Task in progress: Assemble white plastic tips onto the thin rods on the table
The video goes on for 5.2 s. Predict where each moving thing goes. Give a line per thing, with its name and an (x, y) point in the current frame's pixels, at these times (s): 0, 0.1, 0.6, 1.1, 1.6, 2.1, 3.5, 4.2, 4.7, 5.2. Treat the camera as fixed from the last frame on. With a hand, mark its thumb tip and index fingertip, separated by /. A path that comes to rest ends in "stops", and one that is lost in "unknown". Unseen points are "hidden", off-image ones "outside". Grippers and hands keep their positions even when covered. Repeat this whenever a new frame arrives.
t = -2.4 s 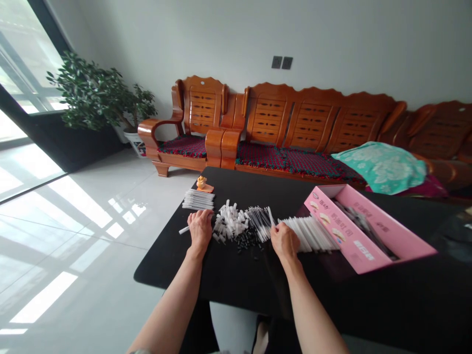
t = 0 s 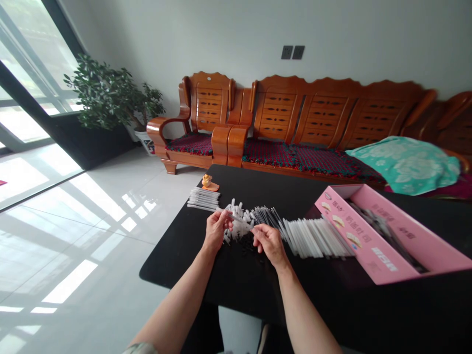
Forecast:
translucent white pen barrel: (233, 218) (233, 218) (234, 219) (233, 219) (233, 219) (224, 218) (238, 227) (241, 230) stops
left hand: (228, 211)/(232, 215) (228, 211)/(232, 215) (228, 211)/(231, 215) (227, 211)/(231, 216) (228, 211)/(231, 216) (223, 209)/(226, 214) (239, 220)/(243, 220) stops
right hand: (254, 230)/(252, 233) (254, 230)/(252, 234) (254, 230)/(253, 231) (253, 231)/(253, 233) (253, 232)/(253, 233) (259, 231)/(260, 232) (250, 232)/(247, 241) (246, 236)/(245, 244) (246, 238)/(245, 247) (248, 240)/(246, 244)

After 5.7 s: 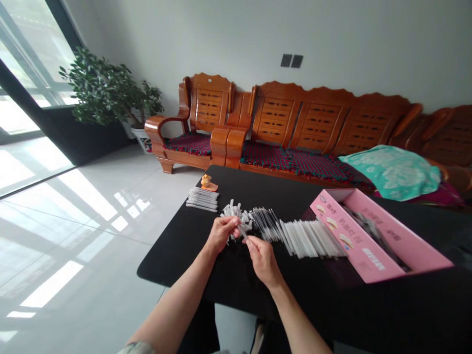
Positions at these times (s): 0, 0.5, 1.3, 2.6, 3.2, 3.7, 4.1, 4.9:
translucent white pen barrel: (243, 232) (306, 234) hidden hidden hidden hidden hidden hidden
translucent white pen barrel: hidden hidden hidden (205, 212) (198, 216) (214, 220) (226, 221) (239, 227)
thin pen refill: hidden hidden (283, 229) (279, 228) (279, 227) (280, 228) (274, 227) (258, 230)
left hand: (234, 217)/(236, 221) (238, 217)/(238, 212) (244, 226)/(252, 219) (211, 217)/(213, 209) (207, 217)/(209, 216) (228, 216)/(229, 216) (241, 223)/(245, 223) (248, 227)/(253, 227)
right hand: (249, 241)/(242, 246) (307, 233)/(306, 230) (283, 232)/(279, 231) (280, 232)/(276, 232) (280, 232)/(277, 233) (281, 233)/(277, 233) (276, 234)/(274, 230) (261, 233)/(257, 232)

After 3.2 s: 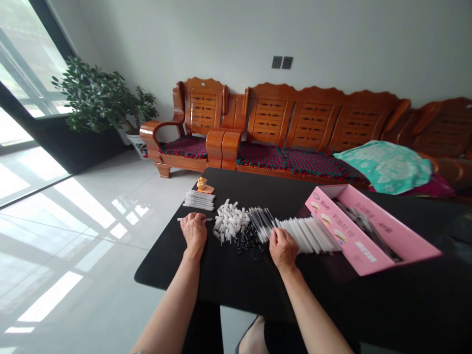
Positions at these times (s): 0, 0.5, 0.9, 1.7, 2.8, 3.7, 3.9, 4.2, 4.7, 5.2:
translucent white pen barrel: (195, 219) (209, 222) (222, 222) (234, 227) (231, 213) stops
thin pen refill: (274, 226) (275, 226) (269, 226) (253, 229) (245, 221) hidden hidden hidden hidden hidden
left hand: (204, 219)/(205, 218) (223, 217)/(225, 218) (237, 224)/(240, 224) (243, 227)/(248, 227) (228, 205)/(231, 209) stops
right hand: (275, 231)/(272, 232) (276, 232)/(273, 232) (271, 232)/(269, 229) (256, 233)/(252, 232) (252, 221)/(247, 227) (249, 227)/(247, 231) (248, 227)/(246, 232) (248, 227)/(246, 229) stops

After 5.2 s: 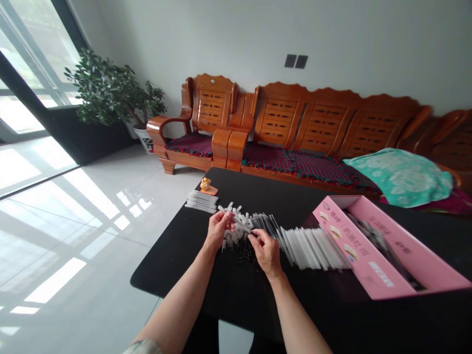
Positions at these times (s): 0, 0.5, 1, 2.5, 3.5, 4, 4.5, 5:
translucent white pen barrel: (235, 221) (236, 222) (235, 222) (232, 223) (243, 230) (245, 232) (262, 235) (320, 247)
left hand: (231, 213)/(234, 217) (231, 213)/(234, 216) (231, 213)/(234, 216) (239, 220)/(240, 220) (240, 218)/(241, 221) (240, 216)/(244, 218) (231, 211)/(232, 212) (237, 224)/(236, 223)
right hand: (252, 236)/(251, 235) (251, 236)/(252, 233) (252, 236)/(250, 236) (268, 233)/(267, 232) (249, 238)/(246, 243) (252, 234)/(243, 242) (269, 241)/(266, 242) (317, 241)/(320, 249)

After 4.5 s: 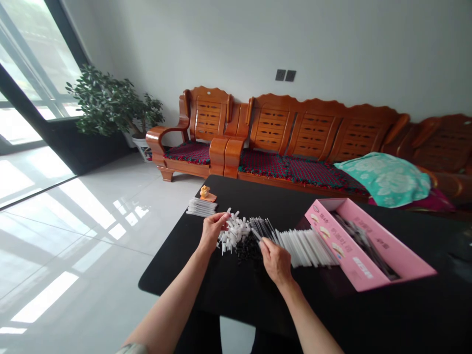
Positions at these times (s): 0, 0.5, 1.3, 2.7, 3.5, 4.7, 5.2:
translucent white pen barrel: (258, 237) (311, 246) hidden hidden hidden hidden hidden
translucent white pen barrel: hidden hidden (196, 223) (231, 223) stops
thin pen refill: hidden hidden (279, 240) (246, 234) (248, 234) hidden hidden
left hand: (229, 216)/(230, 217) (235, 228)/(234, 227) (208, 225)/(211, 223) (235, 220)/(235, 224) stops
right hand: (265, 242)/(262, 243) (308, 241)/(311, 248) (283, 247)/(281, 248) (250, 231)/(247, 243) (252, 230)/(249, 240) (252, 234)/(251, 239) (252, 238)/(251, 240)

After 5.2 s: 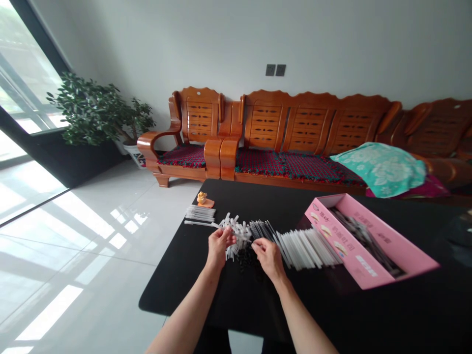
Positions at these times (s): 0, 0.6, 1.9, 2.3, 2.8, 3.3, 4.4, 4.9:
translucent white pen barrel: (229, 233) (207, 227) (242, 240) (245, 238) (252, 248) (311, 247) hidden hidden
translucent white pen barrel: (199, 223) (199, 223) (199, 223) (199, 223) (199, 223) (199, 223) (196, 228) (206, 230)
thin pen refill: hidden hidden hidden hidden hidden hidden (280, 243) (262, 244)
left hand: (232, 226)/(232, 232) (215, 220)/(216, 223) (241, 229)/(246, 233) (240, 226)/(244, 232) (218, 215)/(221, 220) (227, 229)/(226, 230) (203, 229)/(207, 224) (221, 228)/(225, 228)
right hand: (252, 244)/(252, 246) (275, 243)/(273, 246) (248, 242)/(244, 253) (248, 240)/(245, 252) (253, 251)/(253, 260) (305, 242)/(305, 244) (286, 249)/(284, 253) (263, 244)/(262, 252)

